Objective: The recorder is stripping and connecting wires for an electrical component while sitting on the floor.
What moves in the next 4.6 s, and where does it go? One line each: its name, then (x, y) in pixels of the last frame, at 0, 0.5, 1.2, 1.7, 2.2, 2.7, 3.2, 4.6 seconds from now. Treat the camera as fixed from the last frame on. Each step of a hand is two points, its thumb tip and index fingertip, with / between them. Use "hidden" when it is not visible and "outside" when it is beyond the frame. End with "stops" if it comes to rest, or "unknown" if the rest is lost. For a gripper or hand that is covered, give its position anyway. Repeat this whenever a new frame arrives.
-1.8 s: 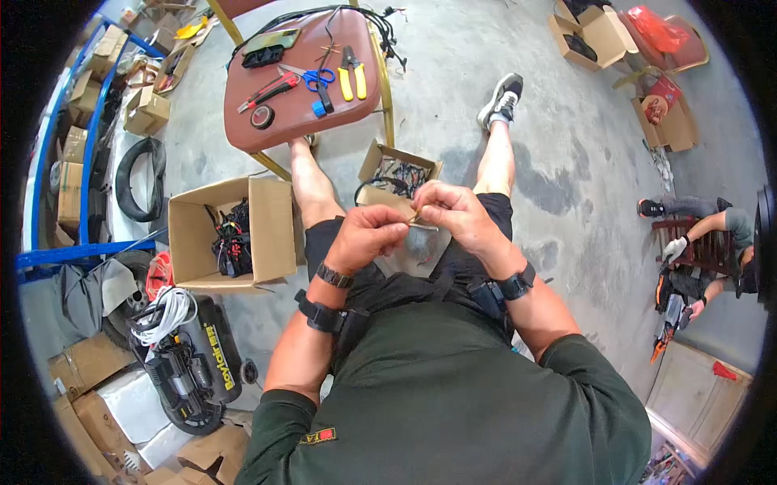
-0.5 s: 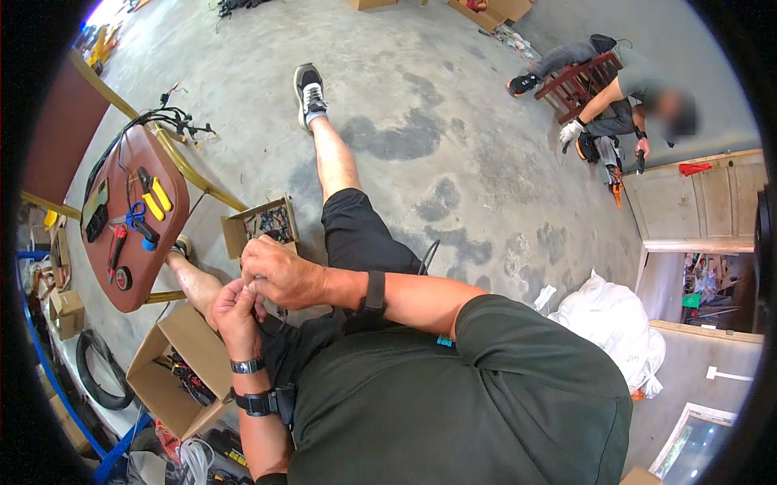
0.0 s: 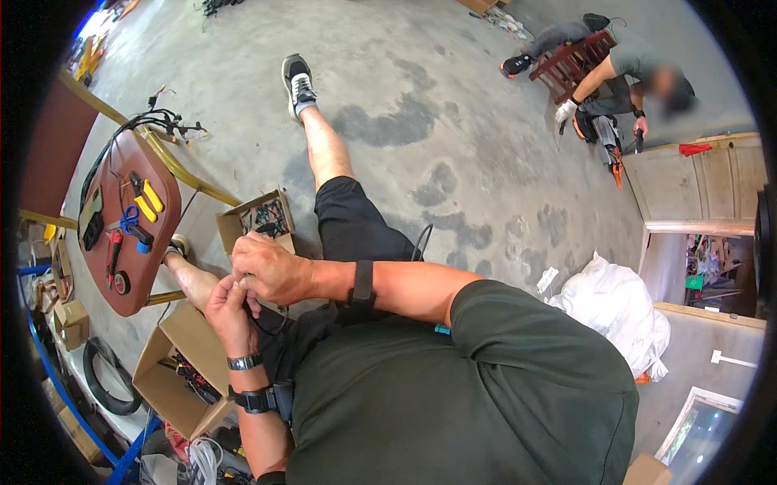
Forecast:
short black cable with yellow and white wires: (244, 286) (246, 279) (253, 271) (263, 269) (237, 279) (232, 278) (221, 279) (229, 270)
left hand: (238, 279)/(241, 275) (242, 279)/(246, 275) (253, 273)/(256, 271) (264, 273)/(268, 270) (236, 284)/(239, 281) (229, 286)/(232, 282) (222, 289)/(219, 281) (228, 281)/(225, 271)
right hand: (246, 284)/(247, 282) (244, 265)/(243, 261) (258, 265)/(258, 261) (256, 251)/(255, 249) (246, 213)/(247, 212) (249, 200)/(246, 201) (232, 262)/(228, 259) (239, 257)/(238, 251)

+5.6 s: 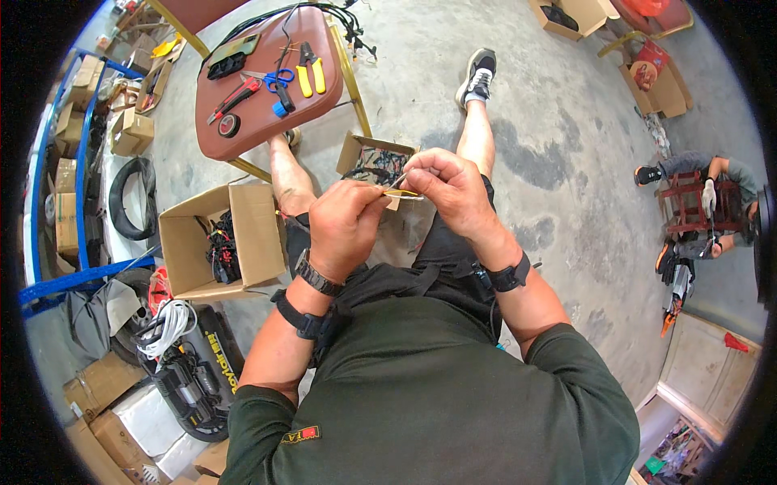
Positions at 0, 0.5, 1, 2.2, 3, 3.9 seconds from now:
left hand: (382, 200)/(380, 194) (381, 195)/(374, 187) (379, 189)/(380, 183) (373, 184)/(378, 180) (380, 206)/(385, 200) (377, 199)/(383, 191)
right hand: (412, 172)/(406, 172) (409, 171)/(401, 166) (410, 172)/(405, 164) (393, 177)/(391, 171) (403, 183)/(395, 183) (401, 178)/(402, 170)

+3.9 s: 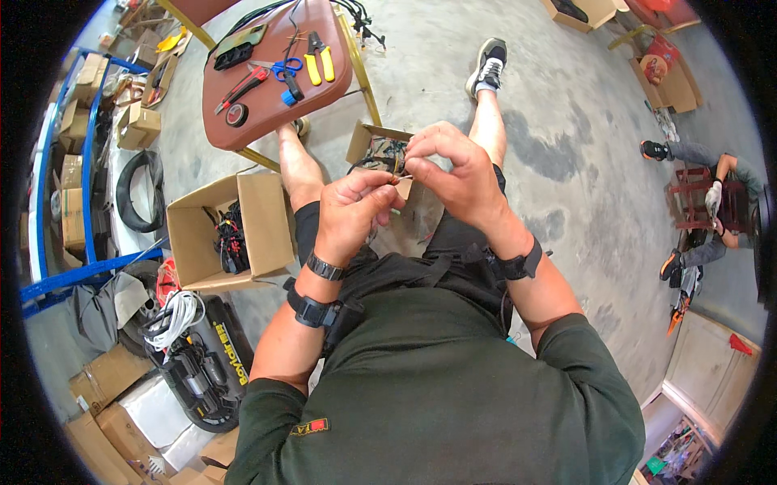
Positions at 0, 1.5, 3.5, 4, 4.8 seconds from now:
short black cable with yellow and white wires: (398, 181) (400, 181) (387, 181) (389, 184) (379, 177)
right hand: (413, 165)/(414, 157) (408, 160)/(410, 159) (398, 194)/(402, 191) (408, 160)/(409, 156) (399, 143)/(399, 144)

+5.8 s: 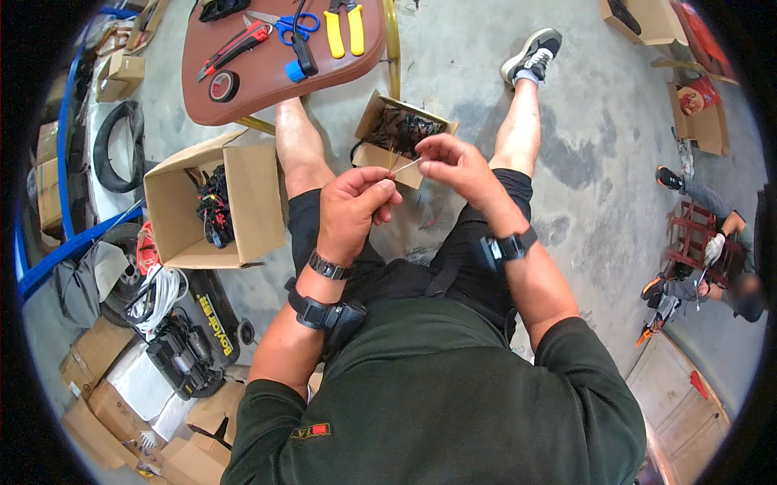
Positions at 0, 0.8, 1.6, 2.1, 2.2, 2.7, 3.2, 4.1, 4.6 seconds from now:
short black cable with yellow and white wires: (392, 173) (424, 217) (426, 219) (427, 222) (428, 221) (427, 230) (407, 211) (414, 213) (435, 226)
left hand: (387, 183)/(392, 176) (418, 224)/(426, 211) (420, 220)/(429, 212) (415, 219)/(421, 210) (417, 221)/(420, 212) (416, 222)/(417, 219) (402, 213)/(406, 211) (406, 219)/(410, 207) (424, 237)/(428, 223)
right hand: (422, 164)/(417, 151) (449, 218)/(444, 210) (450, 218)/(450, 212) (442, 248)/(447, 245) (447, 246)/(453, 244) (461, 242)/(463, 239) (457, 166)/(457, 162) (434, 214)/(428, 206) (463, 212)/(453, 208)

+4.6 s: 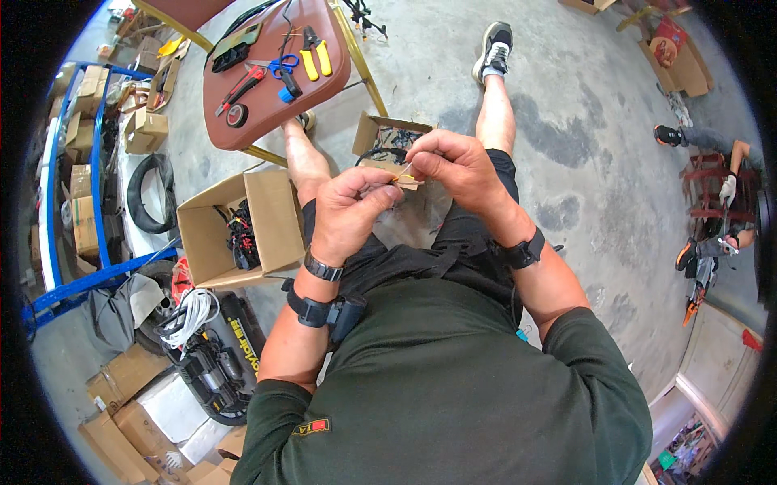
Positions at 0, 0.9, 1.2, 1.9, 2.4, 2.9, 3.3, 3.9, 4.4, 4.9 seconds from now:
short black cable with yellow and white wires: (398, 178) (399, 165) (394, 166) (395, 171) (408, 180) (315, 175) (305, 171) (310, 165) (304, 182) (298, 188)
left hand: (392, 191)/(393, 179) (397, 180)/(395, 164) (396, 174)/(391, 165) (397, 182)/(389, 178) (402, 192)/(407, 187) (315, 172)/(322, 169) (300, 168)/(306, 171) (307, 176)/(312, 170) (315, 190)/(320, 188) (284, 182)/(298, 176)
right hand: (416, 160)/(409, 161) (417, 172)/(412, 165) (421, 169)/(414, 163) (419, 165)/(417, 163) (434, 173)/(430, 173) (429, 123)/(430, 133) (390, 143)/(387, 139) (317, 107)/(318, 104) (317, 54)/(318, 49) outside

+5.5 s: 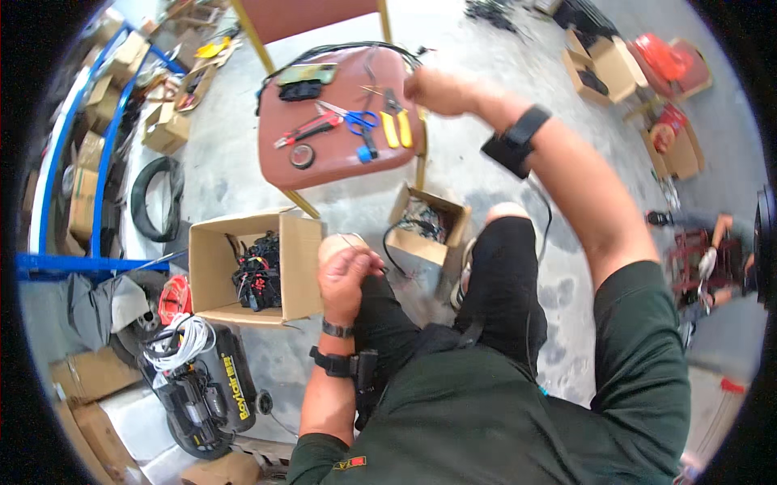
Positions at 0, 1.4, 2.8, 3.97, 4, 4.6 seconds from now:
short black cable with yellow and white wires: (354, 251) (364, 244) (429, 237) (464, 279) stops
yellow-handled wire strippers: (395, 119) (395, 119) (591, 266) (499, 302) (499, 300) (494, 298)
left hand: (365, 255)/(371, 254) (371, 251)/(377, 248) (429, 242)/(430, 240) (460, 284)/(460, 275) stops
right hand: (410, 98)/(402, 98) (393, 92)/(390, 84) (609, 274)/(575, 230) (502, 314)/(496, 288) (502, 313)/(497, 287) (498, 314)/(489, 297)

